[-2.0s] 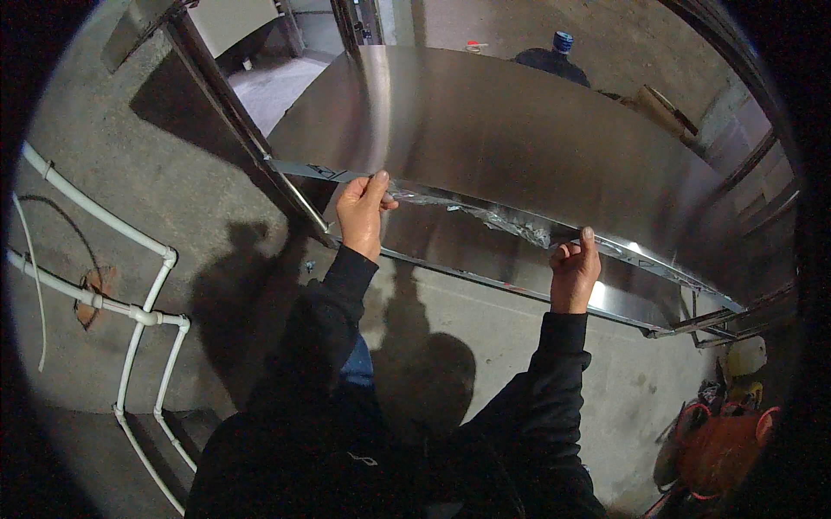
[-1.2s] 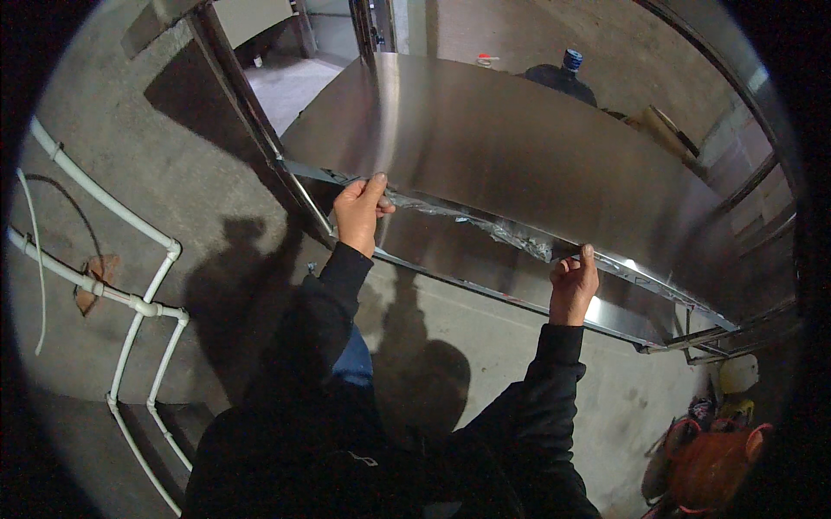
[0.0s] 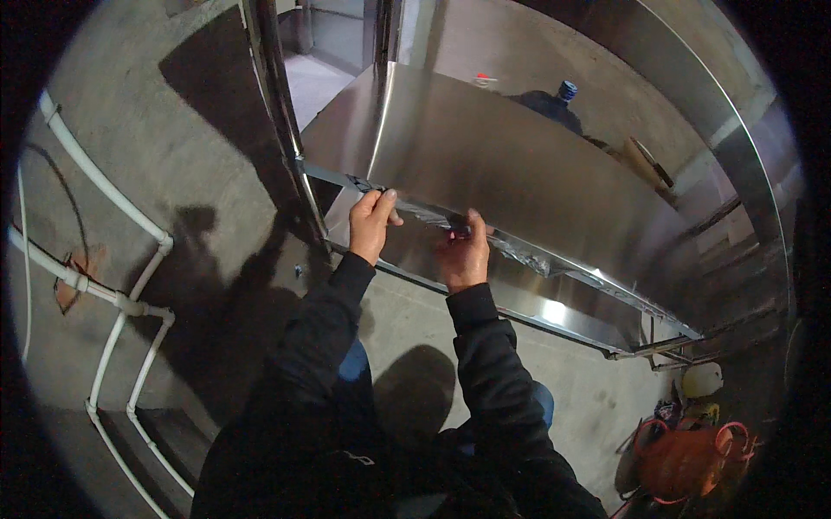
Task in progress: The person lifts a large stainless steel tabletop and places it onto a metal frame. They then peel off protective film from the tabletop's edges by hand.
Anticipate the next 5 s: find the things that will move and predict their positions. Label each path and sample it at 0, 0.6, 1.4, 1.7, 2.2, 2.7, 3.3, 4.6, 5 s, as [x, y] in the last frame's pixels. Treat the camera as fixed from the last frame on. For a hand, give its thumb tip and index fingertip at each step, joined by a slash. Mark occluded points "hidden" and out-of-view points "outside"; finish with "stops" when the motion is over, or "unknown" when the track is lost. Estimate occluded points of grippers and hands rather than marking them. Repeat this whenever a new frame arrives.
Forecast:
grey-blue protective film strip: [441, 222] [429, 216] [422, 212] [415, 211] [410, 208] [405, 206] [405, 205] [410, 206] [412, 209]
left hand: [392, 193]/[395, 205] [380, 181]/[380, 194] [361, 178]/[365, 191] [358, 179]/[361, 192] [341, 174]/[346, 189] [331, 180]/[336, 191] [352, 180]/[355, 189] [352, 187]/[350, 185] [346, 190]/[344, 191]
right hand: [474, 214]/[464, 219] [462, 217]/[451, 229] [440, 189]/[452, 191] [442, 194]/[449, 197] [444, 189]/[451, 192] [447, 189]/[452, 192] [449, 189]/[454, 195] stops

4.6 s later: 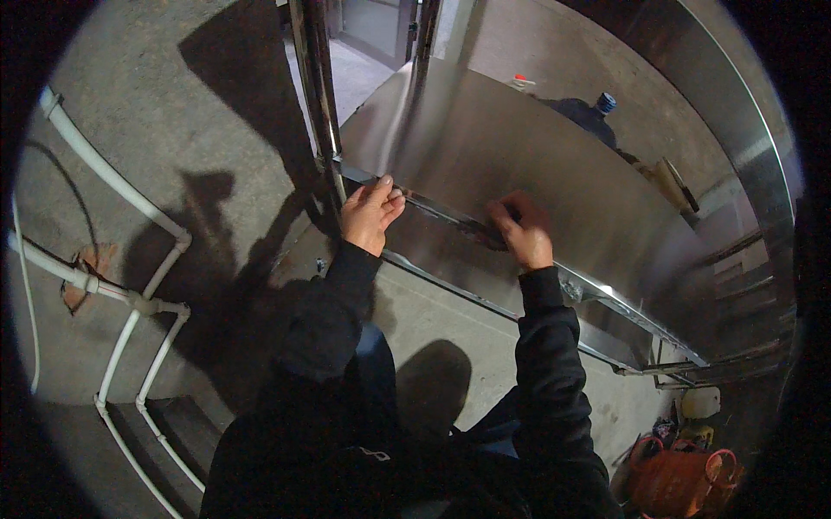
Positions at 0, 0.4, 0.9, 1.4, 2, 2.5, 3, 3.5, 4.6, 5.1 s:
grey-blue protective film strip: [449, 218] [450, 220] [450, 217] [450, 216] [449, 217] [441, 216] [442, 215] [439, 214] [432, 211] [431, 211]
left hand: [390, 192]/[387, 190] [382, 194]/[379, 194] [370, 183]/[367, 184] [364, 177]/[364, 182] [355, 175]/[353, 177] [349, 176]/[350, 177] [343, 168]/[340, 172] [335, 165]/[338, 170] [331, 178]/[328, 177] [336, 170]/[335, 174]

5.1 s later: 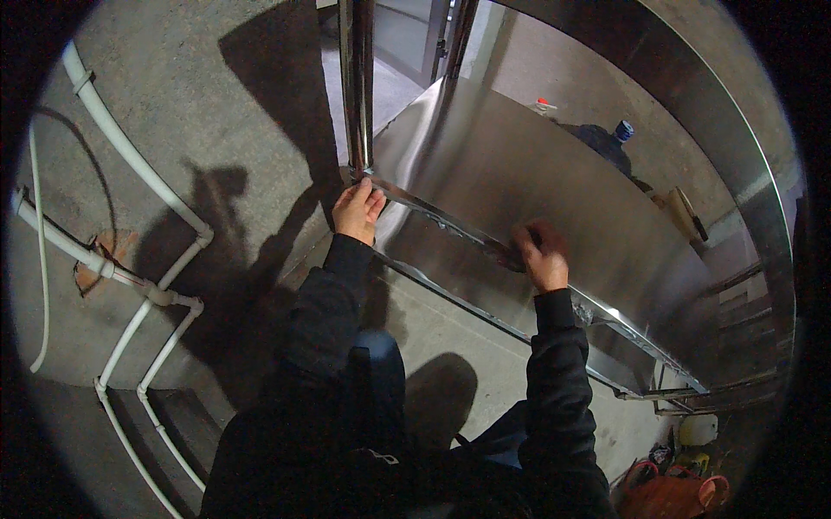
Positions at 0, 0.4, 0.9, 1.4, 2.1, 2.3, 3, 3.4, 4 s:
grey-blue protective film strip: [454, 230] [455, 231] [456, 229] [464, 232] [460, 232] [461, 235] [496, 257] stops
left hand: [365, 182]/[364, 185] [365, 196]/[365, 198] [366, 194]/[368, 196] [369, 204]/[375, 208] [393, 224]/[389, 224] [391, 232]/[388, 233] [386, 230]/[381, 232] [387, 226]/[382, 229] [384, 234]/[409, 243]
right hand: [520, 232]/[525, 233] [520, 233]/[525, 234] [520, 234]/[525, 234] [522, 235]/[528, 234] [522, 235]/[528, 236] [522, 235]/[527, 234] [464, 227]/[452, 232] [453, 232]/[448, 234] [446, 244]/[441, 246]

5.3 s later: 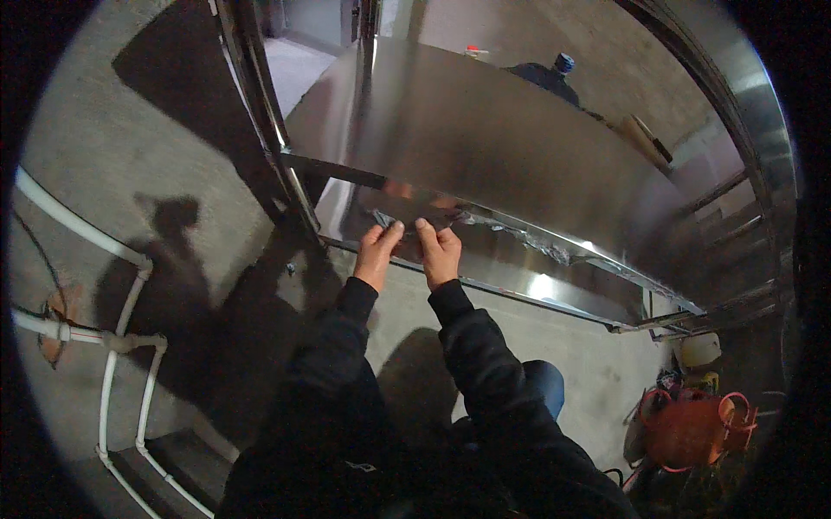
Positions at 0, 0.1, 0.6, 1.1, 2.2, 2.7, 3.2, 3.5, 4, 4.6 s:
grey-blue protective film strip: [467, 217] [466, 217] [487, 225] [495, 229] [513, 240] [514, 239] [500, 261] [499, 273] [529, 249] [528, 252]
left hand: [395, 226]/[399, 229] [393, 226]/[397, 230] [367, 227]/[373, 236] [455, 216]/[455, 225] [434, 228]/[431, 234] [493, 226]/[496, 229] [484, 257]/[478, 262] [480, 275]/[478, 279] [529, 255]/[525, 249] [524, 243]/[518, 242]
right hand: [420, 225]/[418, 232] [425, 227]/[424, 233] [465, 214]/[463, 232] [460, 230]/[465, 251] [502, 247]/[497, 255] [531, 241]/[526, 252] [516, 256]/[515, 267] [528, 259]/[525, 260] [545, 252]/[543, 252] [539, 249]/[537, 250]

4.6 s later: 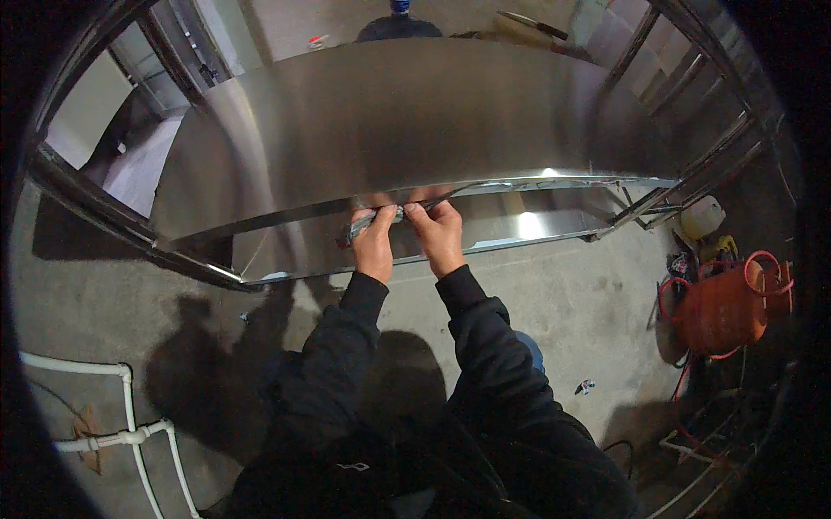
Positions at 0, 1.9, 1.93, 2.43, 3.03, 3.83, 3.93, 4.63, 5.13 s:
grey-blue protective film strip: [399, 214] [386, 212] [385, 212] [383, 212] [378, 216] [368, 218] [367, 221] [383, 231] [435, 223]
left hand: [387, 208]/[383, 209] [354, 211]/[352, 205] [355, 212]/[352, 205] [362, 214]/[359, 206] [332, 217]/[337, 210] [338, 215]/[334, 209] [337, 215]/[332, 208] [325, 226]/[328, 236] [424, 194]/[439, 216]
right hand: [408, 205]/[409, 206] [478, 179]/[462, 192] [479, 179]/[462, 192] [478, 180]/[459, 194] [481, 178]/[461, 193] [480, 177]/[462, 196] [479, 178]/[462, 195] [478, 179]/[460, 191] [502, 180]/[490, 200]

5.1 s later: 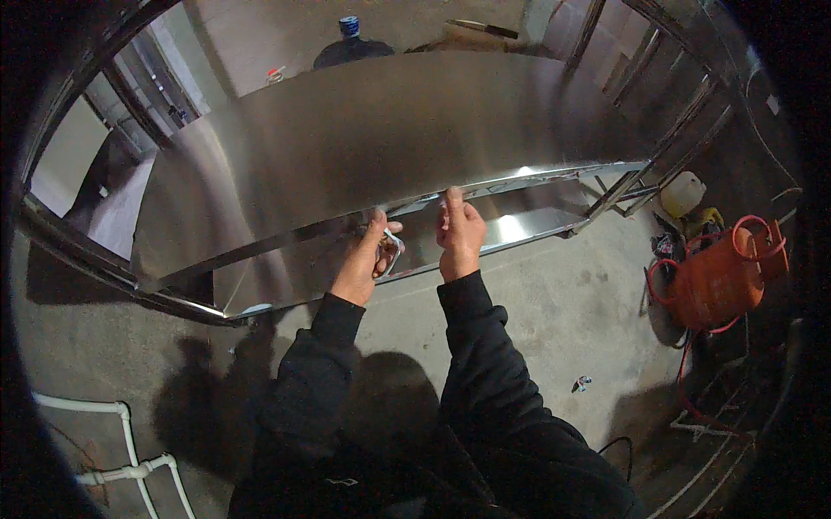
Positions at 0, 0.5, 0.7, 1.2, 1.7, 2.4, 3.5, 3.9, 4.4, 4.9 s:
grey-blue protective film strip: [393, 241] [399, 239] [397, 241] [398, 247] [395, 241] [386, 226] [380, 228] [387, 230] [412, 218] [412, 220]
left hand: [378, 214]/[398, 233] [398, 217]/[400, 225] [396, 217]/[398, 228] [393, 227]/[395, 232] [393, 229]/[399, 225] [404, 214]/[407, 213] [406, 219]/[398, 214] [405, 225]/[400, 221] [452, 199]/[450, 203] [449, 212]/[451, 218]
right hand: [457, 189]/[448, 211] [443, 196]/[442, 208] [443, 196]/[439, 209] [427, 204]/[426, 217] [411, 206]/[416, 218] [425, 202]/[427, 216] [441, 206]/[445, 221] [447, 206]/[448, 221] [470, 193]/[468, 201] [472, 197]/[472, 206]

